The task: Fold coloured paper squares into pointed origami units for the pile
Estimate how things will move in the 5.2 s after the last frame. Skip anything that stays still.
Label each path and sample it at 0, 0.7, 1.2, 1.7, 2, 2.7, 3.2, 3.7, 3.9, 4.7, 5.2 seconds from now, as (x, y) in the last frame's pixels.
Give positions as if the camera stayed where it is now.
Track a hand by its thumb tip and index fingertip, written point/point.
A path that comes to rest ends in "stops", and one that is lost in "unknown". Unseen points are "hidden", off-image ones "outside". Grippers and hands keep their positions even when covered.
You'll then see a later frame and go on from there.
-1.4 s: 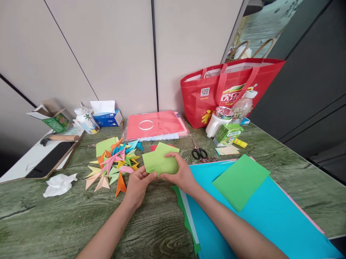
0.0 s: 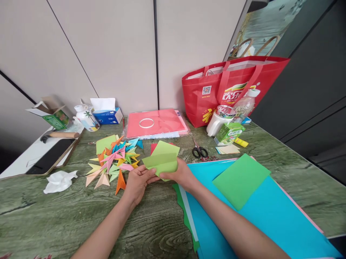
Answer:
light green paper square: (161, 164) (159, 164) (159, 162) (159, 162) (159, 163) (161, 165) (157, 162) (158, 161) (160, 159) (164, 156) (156, 158)
left hand: (157, 170)/(157, 165) (156, 169)/(156, 166) (154, 167)/(153, 164) (154, 167)/(153, 165) (154, 167)/(154, 165) (155, 169)/(154, 166) (154, 168)/(153, 164) (153, 167)/(152, 162) (157, 170)/(157, 163) (146, 163)/(138, 160) (155, 168)/(155, 163)
right hand: (161, 176)/(162, 158) (160, 175)/(161, 161) (159, 178)/(161, 163) (159, 176)/(160, 164) (158, 177)/(159, 165) (159, 173)/(171, 155) (161, 174)/(166, 160) (159, 174)/(165, 158) (162, 171)/(168, 158) (165, 168)/(170, 159) (160, 170)/(162, 164)

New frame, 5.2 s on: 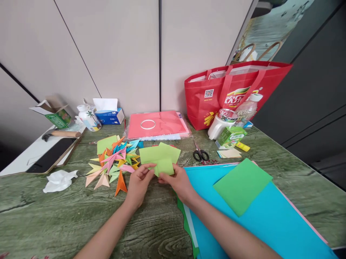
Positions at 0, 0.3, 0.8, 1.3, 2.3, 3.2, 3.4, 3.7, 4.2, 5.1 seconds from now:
light green paper square: (157, 160) (150, 159) (151, 162) (156, 162) (159, 162) (158, 163) (158, 163) (158, 163) (158, 163) (155, 159)
left hand: (156, 170)/(156, 165) (150, 166)/(148, 163) (150, 166)/(149, 159) (155, 170)/(156, 163) (162, 175)/(159, 164) (160, 174)/(160, 163) (160, 174)/(160, 164) (160, 173)/(160, 165) (162, 176)/(162, 169) (157, 172)/(157, 166)
right hand: (161, 172)/(163, 166) (167, 173)/(162, 168) (159, 180)/(153, 173) (160, 174)/(163, 166) (161, 172)/(168, 168) (162, 171)/(162, 168) (161, 172)/(163, 169) (162, 171)/(162, 169) (162, 172)/(162, 170) (166, 167)/(168, 159)

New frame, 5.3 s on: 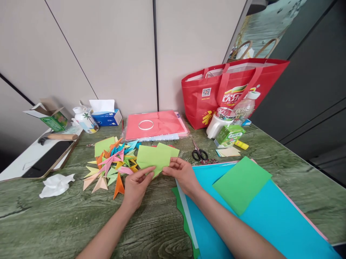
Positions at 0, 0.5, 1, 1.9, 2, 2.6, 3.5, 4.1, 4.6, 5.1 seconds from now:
light green paper square: (152, 160) (155, 162) (153, 160) (157, 163) (157, 163) (157, 160) (159, 167) (163, 160) (155, 165) (157, 163)
left hand: (155, 174)/(155, 169) (157, 176)/(157, 170) (155, 175)/(155, 169) (156, 179)/(157, 168) (156, 180)/(157, 167) (155, 173)/(153, 160) (154, 172)/(145, 156) (156, 174)/(155, 159) (149, 169)/(150, 160) (153, 172)/(154, 163)
right hand: (165, 170)/(167, 161) (160, 176)/(164, 163) (169, 164)/(171, 155) (159, 176)/(159, 170) (160, 176)/(159, 169) (163, 171)/(162, 165) (161, 173)/(160, 167) (170, 164)/(170, 163) (162, 177)/(156, 171) (158, 176)/(160, 173)

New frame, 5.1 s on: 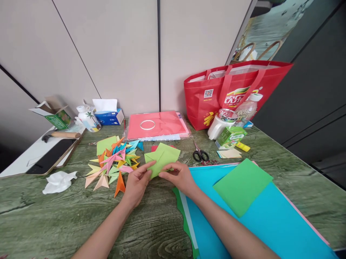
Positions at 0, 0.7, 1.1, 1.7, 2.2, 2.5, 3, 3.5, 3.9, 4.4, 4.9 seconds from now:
right hand: (159, 176)/(161, 173) (162, 170)/(166, 167) (162, 170)/(165, 168) (164, 168)/(169, 166) (164, 168)/(169, 166) (164, 168)/(168, 166) (163, 168)/(167, 167) (162, 170)/(166, 166) (162, 170)/(167, 166) (163, 170)/(167, 167) (165, 168)/(168, 165)

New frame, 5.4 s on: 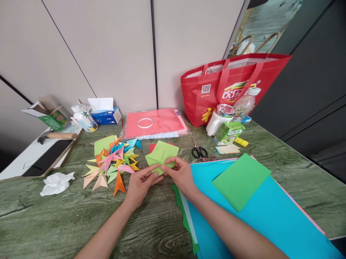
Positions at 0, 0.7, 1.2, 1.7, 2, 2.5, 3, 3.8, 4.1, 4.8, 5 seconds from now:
left hand: (159, 175)/(160, 165) (158, 174)/(158, 166) (157, 173)/(156, 165) (157, 174)/(157, 171) (148, 166)/(144, 158) (149, 167)/(150, 159) (152, 169)/(151, 159) (153, 170)/(153, 160) (153, 170)/(152, 159) (155, 172)/(154, 160) (156, 172)/(153, 160)
right hand: (162, 167)/(166, 164) (159, 173)/(163, 161) (165, 165)/(169, 153) (171, 158)/(173, 154) (165, 167)/(164, 164) (166, 163)/(160, 162) (162, 178)/(159, 168) (162, 173)/(162, 170) (163, 172)/(164, 169) (162, 167)/(165, 167) (162, 168)/(164, 167)

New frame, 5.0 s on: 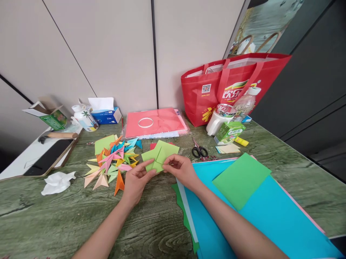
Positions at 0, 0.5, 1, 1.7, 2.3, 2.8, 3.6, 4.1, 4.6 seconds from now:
light green paper square: (155, 160) (157, 161) (158, 160) (158, 160) (158, 161) (159, 163) (159, 164) (159, 165) (157, 168)
left hand: (156, 172)/(154, 160) (159, 174)/(156, 161) (160, 175)/(157, 161) (160, 174)/(158, 161) (157, 172)/(152, 155) (157, 170)/(155, 172) (159, 172)/(154, 178) (159, 171)/(155, 178) (154, 169)/(153, 173)
right hand: (163, 167)/(164, 166) (162, 170)/(159, 165) (162, 169)/(161, 163) (163, 168)/(162, 161) (165, 169)/(160, 161) (165, 170)/(157, 160) (164, 171)/(157, 161) (162, 172)/(157, 164) (161, 174)/(156, 169)

